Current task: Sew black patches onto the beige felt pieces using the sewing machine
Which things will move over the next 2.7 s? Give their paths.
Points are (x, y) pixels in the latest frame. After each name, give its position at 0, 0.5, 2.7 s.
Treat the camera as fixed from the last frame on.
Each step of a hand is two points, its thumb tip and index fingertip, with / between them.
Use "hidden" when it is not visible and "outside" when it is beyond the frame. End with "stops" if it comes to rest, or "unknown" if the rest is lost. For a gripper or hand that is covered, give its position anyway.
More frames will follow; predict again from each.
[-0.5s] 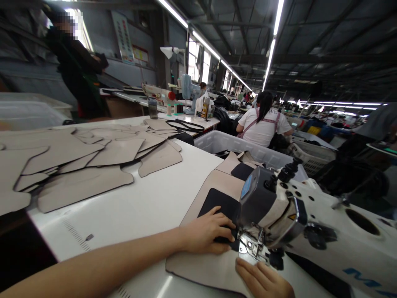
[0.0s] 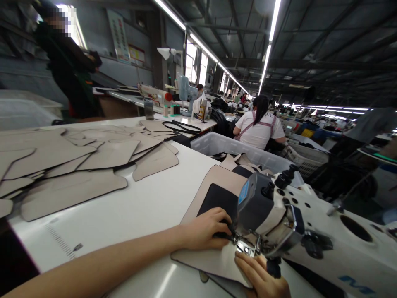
beige felt piece: (208, 225) (206, 228) (213, 200)
black patch: (218, 209) (217, 212) (217, 194)
left hand: (230, 252)/(232, 244) (231, 281)/(241, 266) (229, 244)/(232, 236)

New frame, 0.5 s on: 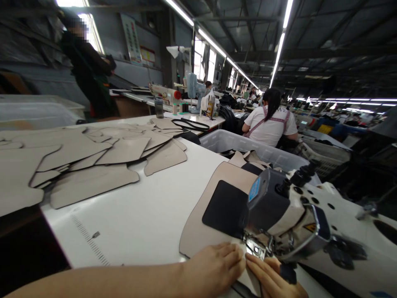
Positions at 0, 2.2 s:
beige felt piece: (214, 223) (221, 196)
black patch: (226, 209) (226, 190)
left hand: (240, 278)/(250, 265) (237, 241)/(241, 233)

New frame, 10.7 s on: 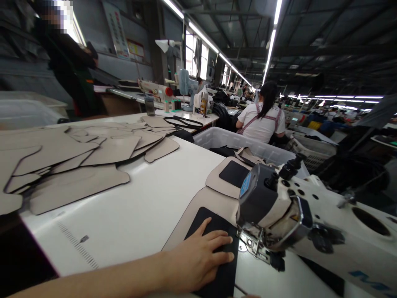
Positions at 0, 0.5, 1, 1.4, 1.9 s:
beige felt piece: (202, 248) (198, 248) (207, 234) (211, 223) (210, 224)
black patch: (212, 248) (214, 232) (217, 215) (218, 205) (219, 207)
left hand: (219, 271)/(238, 262) (217, 268)/(228, 279) (222, 247)/(231, 256) (224, 237)/(234, 242) (235, 274)/(244, 254)

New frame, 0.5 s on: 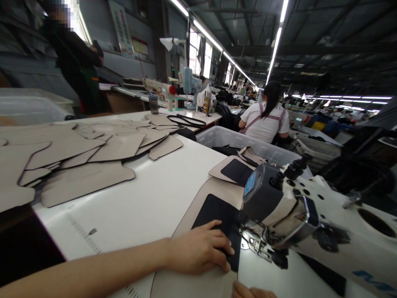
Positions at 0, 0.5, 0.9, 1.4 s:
beige felt piece: (202, 244) (210, 231) (213, 220) (213, 221)
black patch: (217, 229) (220, 213) (221, 203) (222, 206)
left hand: (220, 264)/(230, 275) (224, 244)/(233, 253) (226, 234)/(237, 239) (237, 270)/(246, 252)

